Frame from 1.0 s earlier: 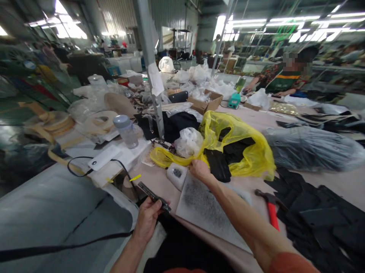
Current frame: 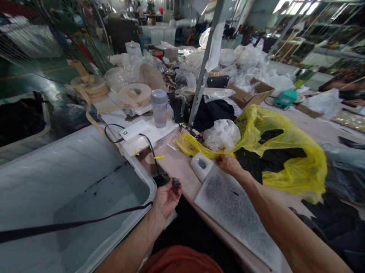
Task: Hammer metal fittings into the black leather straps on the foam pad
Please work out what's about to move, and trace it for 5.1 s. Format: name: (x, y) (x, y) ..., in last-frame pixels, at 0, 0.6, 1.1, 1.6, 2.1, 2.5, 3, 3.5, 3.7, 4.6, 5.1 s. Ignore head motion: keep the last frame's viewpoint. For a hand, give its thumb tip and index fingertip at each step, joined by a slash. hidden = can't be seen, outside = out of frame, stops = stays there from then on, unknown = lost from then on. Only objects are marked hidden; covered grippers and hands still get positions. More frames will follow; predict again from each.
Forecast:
dark metal punch tool: (175, 183) (174, 188) (179, 189) (178, 188) (175, 187) (173, 184) stops
thin metal pick: hidden hidden (195, 192) (192, 192) (189, 193) (188, 194) (188, 193) (191, 191) (191, 191) (194, 198) (195, 201)
left hand: (173, 180)/(174, 180) (174, 186)/(176, 184) (177, 186)/(179, 184) (176, 185)/(178, 183) (174, 185)/(179, 184) (173, 183)/(176, 181) (174, 183)/(178, 182) (177, 182)/(179, 181) (177, 182)/(179, 180) (172, 183)/(178, 179) (183, 194)/(178, 185)

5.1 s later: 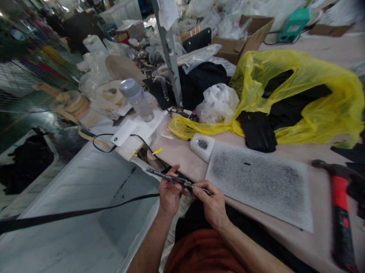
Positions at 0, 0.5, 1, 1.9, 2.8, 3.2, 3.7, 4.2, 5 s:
thin metal pick: (199, 188) (198, 188) (196, 182) (187, 178) (190, 179) stops
left hand: (181, 186)/(177, 177) (174, 184)/(170, 177) (175, 177)/(177, 172) (174, 176)/(179, 173) (175, 177)/(180, 174) (175, 178)/(178, 175) (177, 179)/(178, 177) stops
right hand: (194, 188)/(194, 192) (193, 188)/(193, 191) (204, 184)/(202, 187) (187, 179)/(187, 187) (188, 180)/(187, 187) (191, 179)/(192, 190) (189, 184)/(190, 190) (190, 181)/(189, 190) (190, 182)/(189, 187)

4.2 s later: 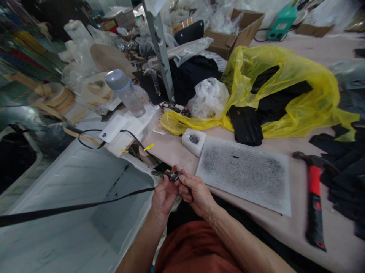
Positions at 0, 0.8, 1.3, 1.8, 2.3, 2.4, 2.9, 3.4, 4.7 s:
dark metal punch tool: (167, 175) (168, 175) (166, 176) (165, 174) (170, 167) (172, 167) (185, 171) (208, 147) (198, 126)
thin metal pick: (182, 174) (182, 173) (184, 172) (217, 141) hidden hidden hidden hidden hidden
left hand: (168, 175)/(170, 172) (170, 173)/(174, 173) (170, 175)/(173, 175) (173, 176)/(174, 174) (186, 185)/(185, 185) (187, 187)/(186, 187) (174, 173)/(175, 177) (170, 170)/(172, 170) (178, 147)/(177, 142)
right hand: (180, 175)/(179, 184) (180, 176)/(180, 181) (182, 174)/(183, 180) (212, 129)/(214, 122) (169, 176)/(169, 170) (170, 175)/(173, 176) (187, 158)/(186, 163) (211, 138)/(209, 142) (199, 123)/(196, 124)

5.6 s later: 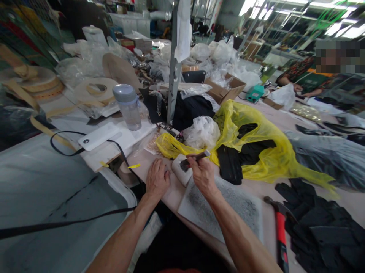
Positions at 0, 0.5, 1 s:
right hand: (189, 160)/(186, 160) (191, 153)/(189, 154) (194, 152)/(190, 153)

